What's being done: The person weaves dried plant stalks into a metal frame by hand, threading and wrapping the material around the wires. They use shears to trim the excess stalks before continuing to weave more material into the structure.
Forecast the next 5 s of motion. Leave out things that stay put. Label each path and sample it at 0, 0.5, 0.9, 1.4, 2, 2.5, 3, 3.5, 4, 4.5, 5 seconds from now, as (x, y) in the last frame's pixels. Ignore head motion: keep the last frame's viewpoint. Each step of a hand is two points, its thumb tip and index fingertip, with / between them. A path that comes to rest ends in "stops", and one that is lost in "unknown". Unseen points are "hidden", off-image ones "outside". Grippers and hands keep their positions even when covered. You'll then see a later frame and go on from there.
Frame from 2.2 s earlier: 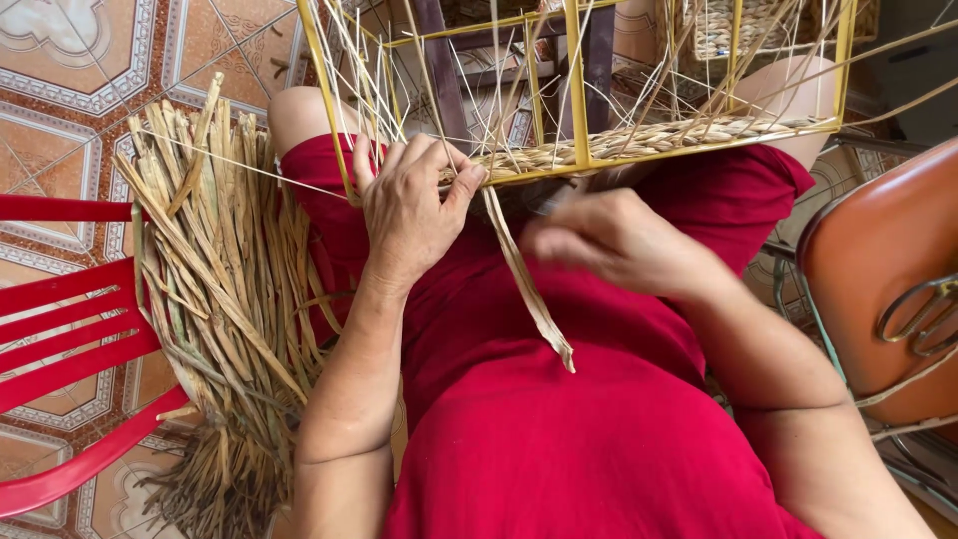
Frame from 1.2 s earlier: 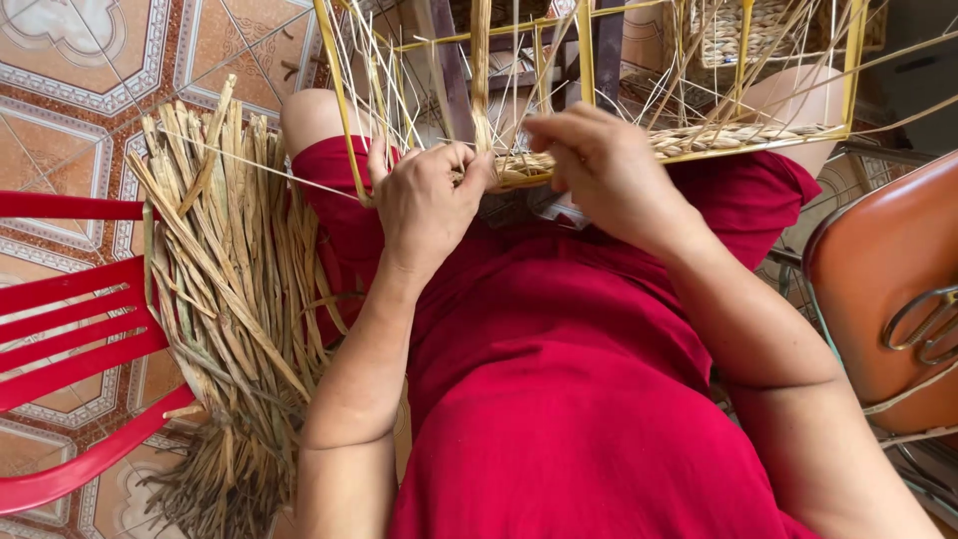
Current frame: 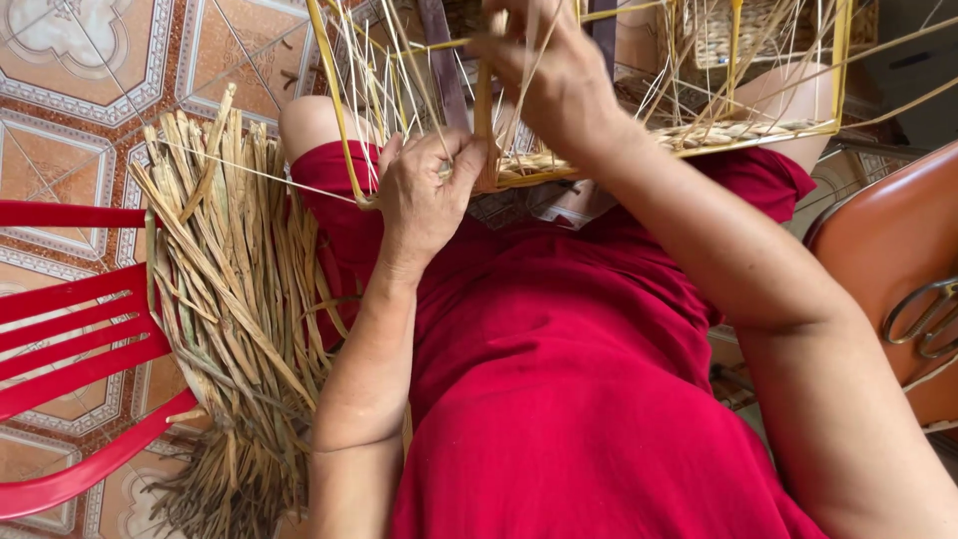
flat dried plant stalk: (484, 90) (503, 110) (495, 119) (499, 134) (568, 238) (583, 231) (522, 89) (525, 84) (512, 111) (510, 130) (504, 142)
left hand: (482, 147)/(477, 156) (505, 189)/(490, 176) (502, 190)/(480, 142) (492, 165)/(472, 170) (500, 161)/(477, 136) (496, 173)/(493, 170) (506, 176)/(490, 164) (504, 153)/(495, 154) (515, 197)/(492, 164) (517, 189)/(499, 161) (505, 189)/(479, 143)
right hand: (489, 63)/(476, 36) (507, 93)/(498, 84) (502, 103)/(495, 89) (543, 166)/(542, 141) (593, 246)/(584, 245) (566, 233)/(549, 214) (542, 139)/(521, 114) (546, 154)/(507, 146) (515, 74)/(504, 57) (511, 108)/(500, 92) (507, 123)/(492, 102)

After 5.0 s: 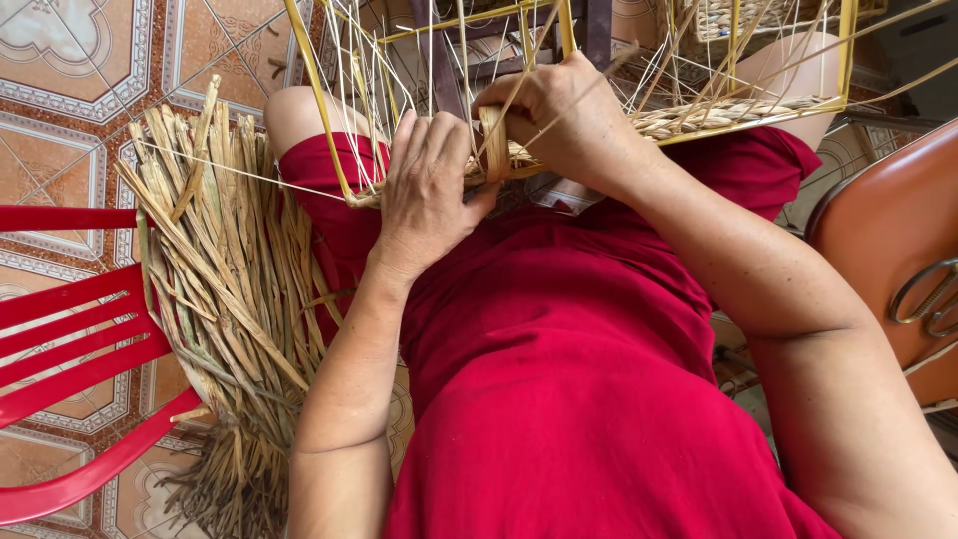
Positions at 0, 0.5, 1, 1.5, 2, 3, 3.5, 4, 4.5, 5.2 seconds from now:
flat dried plant stalk: (494, 135) (500, 143) (531, 238) (575, 228) (514, 246) (518, 102) (520, 128) (514, 143) (514, 143) (593, 203)
left hand: (498, 183)/(469, 137) (503, 170)/(466, 176) (499, 158)/(470, 169) (500, 157)/(475, 157) (518, 193)/(505, 168) (507, 143)/(497, 126) (531, 178)/(511, 157) (524, 183)/(501, 122) (510, 161)/(495, 149) (522, 175)/(528, 145)
right hand: (496, 115)/(480, 94) (553, 170)/(546, 151) (558, 271)/(552, 288) (562, 202)/(571, 252) (543, 220)/(515, 230) (522, 74)/(503, 55) (535, 122)/(520, 92) (525, 135)/(522, 108) (577, 158)/(565, 139) (635, 229)/(638, 246)

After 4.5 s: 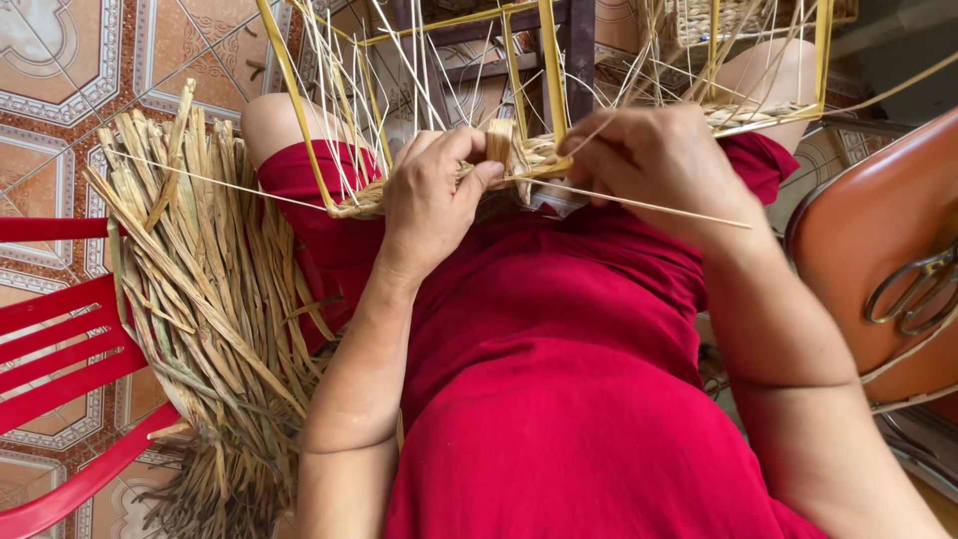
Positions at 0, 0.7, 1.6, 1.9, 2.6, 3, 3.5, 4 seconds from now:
flat dried plant stalk: (503, 147) (582, 205) (516, 96) (524, 96) (523, 143) (521, 153) (533, 182) (541, 205)
left hand: (499, 165)/(484, 153) (512, 179)/(517, 149) (513, 143)/(497, 161) (522, 139)/(512, 147) (539, 178)/(505, 132) (524, 169)/(508, 160) (525, 163)/(501, 164) (537, 200)/(545, 174)
right hand: (566, 162)/(554, 143) (624, 231)/(627, 248) (571, 165)/(544, 155) (553, 103)/(517, 83) (532, 138)/(524, 116) (552, 151)/(546, 144) (542, 193)/(529, 223) (564, 232)/(563, 272)

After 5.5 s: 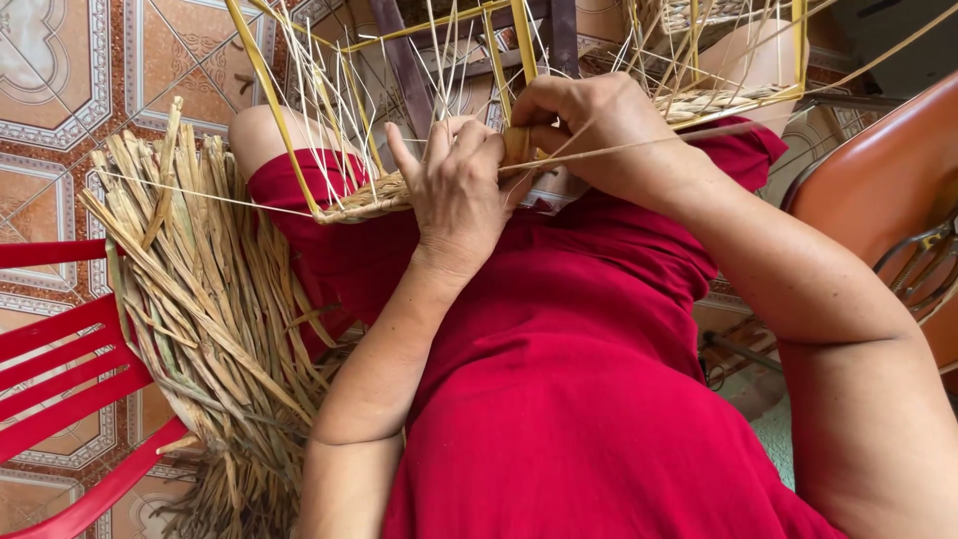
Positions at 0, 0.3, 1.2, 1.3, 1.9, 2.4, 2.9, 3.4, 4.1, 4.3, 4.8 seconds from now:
flat dried plant stalk: (516, 145) (517, 151) (531, 174) (545, 185) (533, 139) (544, 154) (532, 159) (530, 160) (546, 172) (559, 179) (554, 174)
left hand: (542, 174)/(502, 150) (533, 169)/(491, 128) (513, 162)/(514, 124) (524, 180)/(529, 161) (535, 161)/(522, 157) (538, 158)/(524, 148) (551, 179)/(512, 137) (540, 177)/(512, 148) (530, 158)/(512, 161) stops
right hand: (526, 137)/(522, 116) (514, 149)/(522, 126) (550, 179)/(546, 207) (565, 180)/(567, 212) (575, 114)/(548, 108) (554, 151)/(523, 128) (533, 155)/(536, 139) (535, 162)/(523, 150) (536, 183)/(557, 172) (567, 184)/(583, 181) (560, 185)/(566, 177)

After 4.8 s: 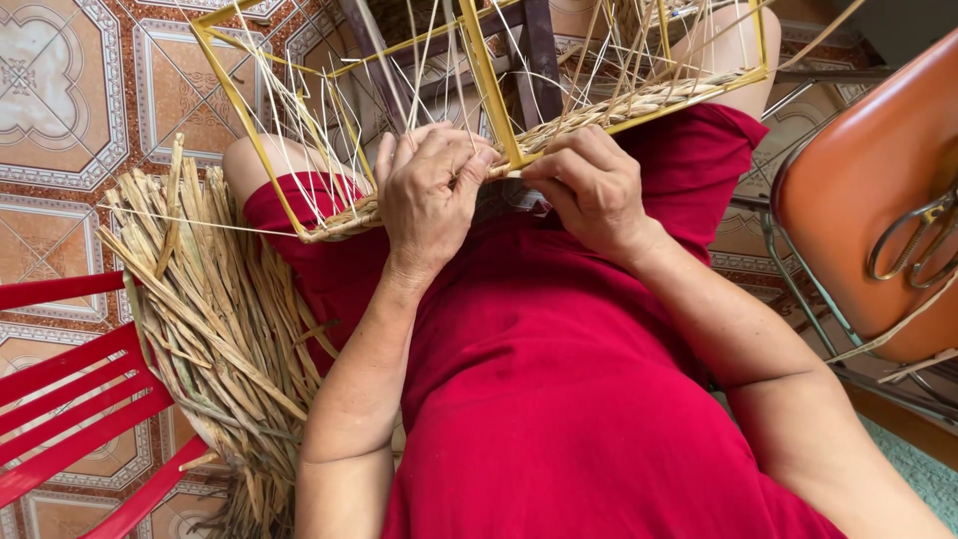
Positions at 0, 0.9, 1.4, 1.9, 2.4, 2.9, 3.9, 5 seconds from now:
yellow metal basket frame with partial weaving: (488, 82) (484, 72) (484, 60) (480, 60) (489, 38) stops
flat dried plant stalk: (510, 174) hidden hidden (555, 184) (596, 218) (681, 288) stops
long dried plant stalk: (898, 326) (898, 326) outside outside (708, 265) (612, 259) (489, 263) (488, 347)
metal shears: (925, 229) (925, 229) (925, 229) (925, 229) (925, 229) (925, 229) outside (528, 225)
left hand: (495, 156)/(488, 159) (522, 170)/(510, 150) (525, 165)/(511, 164) (524, 196)/(511, 166) (703, 256)/(697, 210) (581, 199)/(600, 190) (259, 224)/(273, 200) (434, 237)/(428, 225)
right hand: (531, 184)/(535, 175) (526, 155)/(534, 141) outside outside (678, 262)/(668, 257) (647, 263)/(625, 269) (942, 240)/outside (523, 312)/(532, 198)

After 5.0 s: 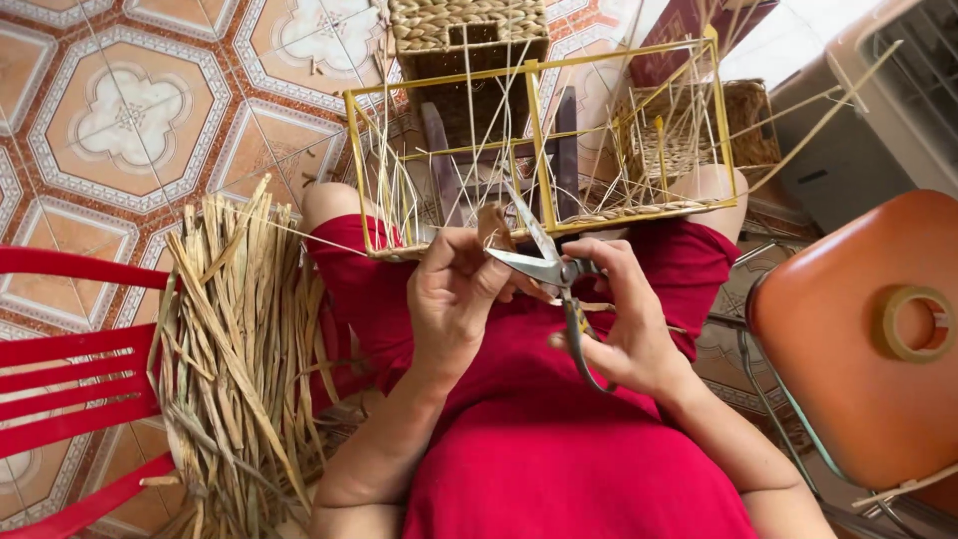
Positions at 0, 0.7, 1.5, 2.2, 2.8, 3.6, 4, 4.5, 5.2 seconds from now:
long dried plant stalk: (561, 299) (549, 295) (513, 295) (516, 289) (495, 275) (521, 280) (524, 280) (528, 278) (484, 315)
metal shears: (560, 277) (559, 285) (702, 244) (663, 243) (683, 244) (540, 266) (543, 265) (548, 265) (888, 285)
left hand: (501, 259)/(495, 253) (538, 277)/(533, 267) (519, 256)/(514, 249) (526, 261)/(516, 249) (504, 253)/(501, 244) (500, 254)/(497, 249) (505, 256)/(504, 248) (508, 254)/(510, 247) (426, 243)/(435, 253)
right hand: (550, 341)/(572, 249) (543, 345)/(560, 266) (727, 304)/(696, 195) (733, 288)/(659, 209) (679, 324)/(654, 222) (536, 316)/(552, 244) (525, 317)/(554, 250) (530, 317)/(558, 253) (867, 270)/(895, 254)

